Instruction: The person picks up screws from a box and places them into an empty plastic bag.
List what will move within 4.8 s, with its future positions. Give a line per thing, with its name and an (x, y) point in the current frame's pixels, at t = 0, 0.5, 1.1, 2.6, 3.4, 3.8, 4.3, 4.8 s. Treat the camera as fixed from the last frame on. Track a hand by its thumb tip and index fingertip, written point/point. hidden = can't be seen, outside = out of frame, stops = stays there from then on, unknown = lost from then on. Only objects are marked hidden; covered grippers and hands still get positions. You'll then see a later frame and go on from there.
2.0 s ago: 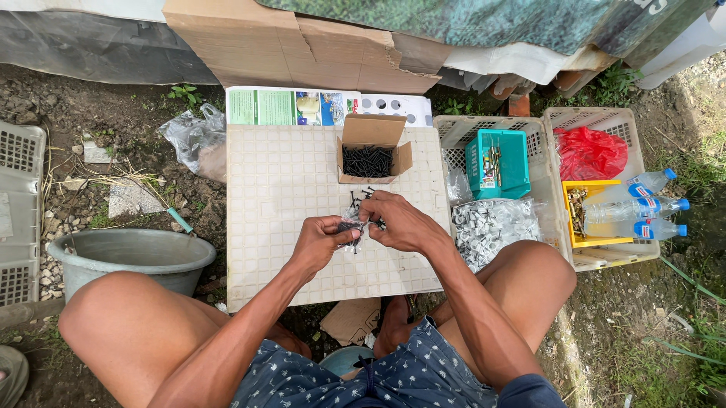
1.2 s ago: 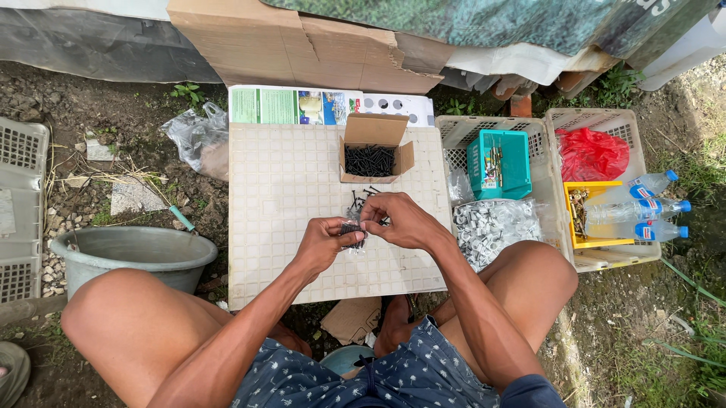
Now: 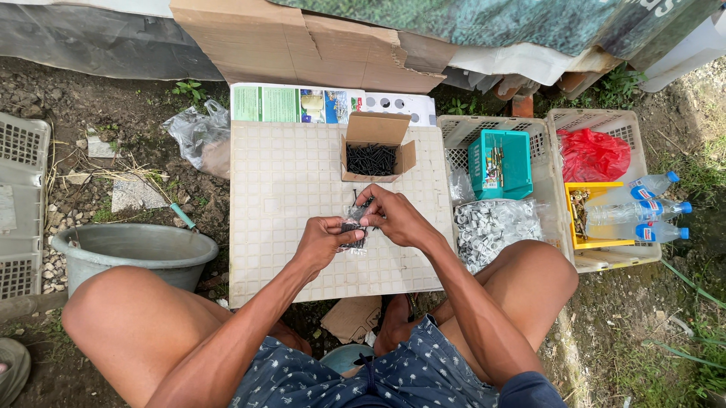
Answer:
small clear bag of black screws: (354, 228) (353, 227) (359, 227) (305, 209) (295, 199) stops
left hand: (366, 234)/(362, 227) (365, 232)/(360, 225) (355, 228)/(361, 223) (296, 198)/(297, 200) (275, 187)/(275, 186) (302, 192)/(305, 188) (349, 249)/(353, 240) (347, 256)/(350, 247)
right hand: (363, 223)/(360, 206) (363, 222)/(360, 205) (369, 215)/(368, 200) (316, 197)/(315, 183) (308, 181)/(308, 168) (331, 202)/(328, 193) (403, 220)/(400, 213) (468, 182)/(465, 179)

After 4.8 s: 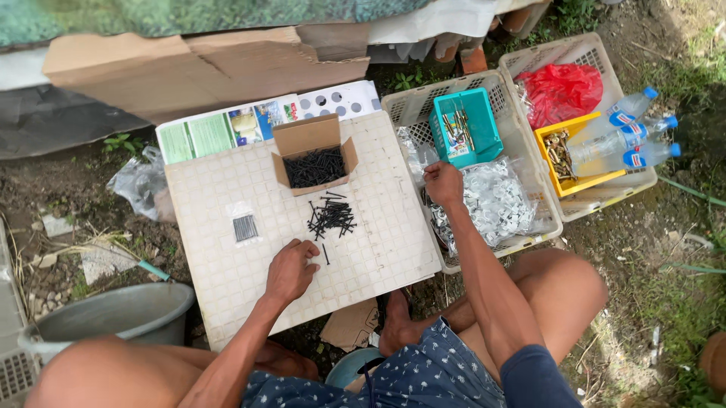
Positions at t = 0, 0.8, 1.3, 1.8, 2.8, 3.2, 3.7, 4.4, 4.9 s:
small clear plastic bag: hidden hidden (382, 178) (354, 195) (329, 233) (323, 233) (322, 220) (336, 224) (334, 225)
black screw: (326, 254) (326, 254) (326, 254) (326, 254) (326, 254) (330, 242) (336, 228) hidden hidden
left hand: (314, 267)/(316, 258) (311, 331)/(307, 321) (308, 319)/(304, 309) (307, 285)/(307, 284) (328, 226)/(327, 223) (322, 223)/(318, 219) (321, 222)/(317, 218) (333, 230)/(330, 225) (337, 233)/(335, 228)
right hand: (430, 174)/(427, 172) (379, 177)/(393, 171) (387, 169)/(390, 171) (351, 187)/(354, 183) (338, 232)/(339, 222) (335, 251)/(339, 244) (341, 237)/(337, 223) (333, 211)/(335, 206) (332, 217)/(335, 214)

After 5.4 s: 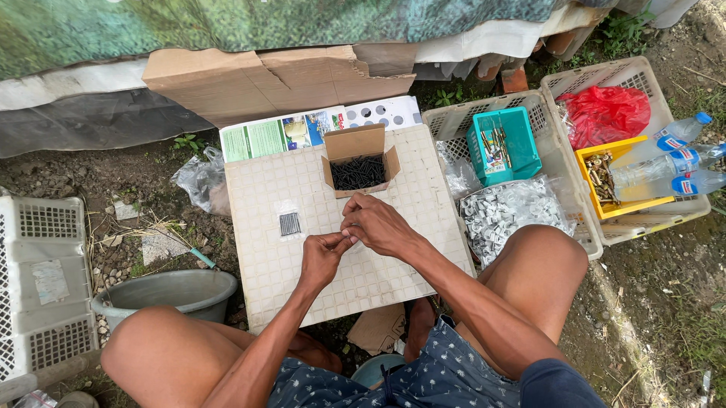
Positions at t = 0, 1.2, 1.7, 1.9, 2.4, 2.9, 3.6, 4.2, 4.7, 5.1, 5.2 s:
small clear plastic bag: (349, 237) (358, 230) (341, 226) (340, 226) (348, 226) (351, 229) (332, 229) (342, 226) (348, 233) stops
left hand: (355, 239)/(357, 233) (361, 245)/(355, 239) (353, 247)/(348, 232) (351, 253)/(351, 229) (343, 240)/(337, 228) (346, 227)/(345, 221) (331, 224)/(333, 219) (344, 231)/(341, 223) (349, 234)/(349, 227) (350, 236)/(350, 229) (354, 239)/(352, 231)
right hand: (348, 231)/(349, 233) (356, 215)/(348, 210) (360, 242)/(347, 206) (359, 242)/(344, 209) (358, 239)/(352, 227) (356, 228)/(355, 221) (354, 229)/(354, 229) (349, 201)/(353, 193) (341, 222)/(343, 218) (350, 228)/(343, 219) (352, 227)/(343, 218)

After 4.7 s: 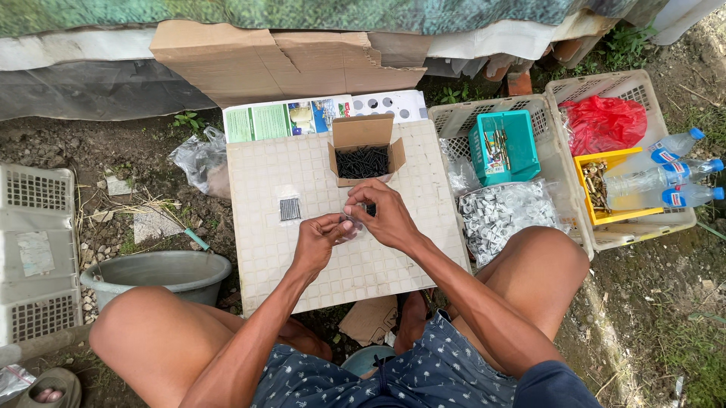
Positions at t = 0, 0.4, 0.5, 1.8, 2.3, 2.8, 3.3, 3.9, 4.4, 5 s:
right hand: (348, 209)/(350, 205) (356, 216)/(349, 207) (358, 215)/(350, 205) (353, 219)/(347, 215) (386, 224)/(383, 221) (385, 218)/(383, 215) (375, 196)/(373, 195) (363, 211)/(360, 210) (361, 216)/(358, 214) (363, 224)/(356, 209)

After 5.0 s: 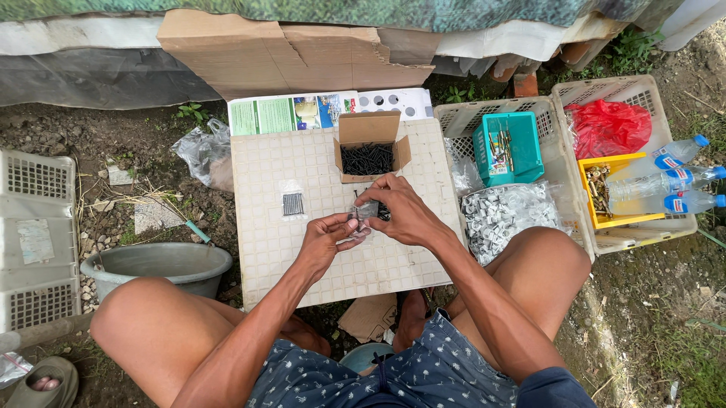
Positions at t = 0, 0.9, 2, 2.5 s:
right hand: (369, 221)/(361, 205) (360, 224)/(357, 209) (382, 212)/(382, 211) (383, 222)/(382, 224)

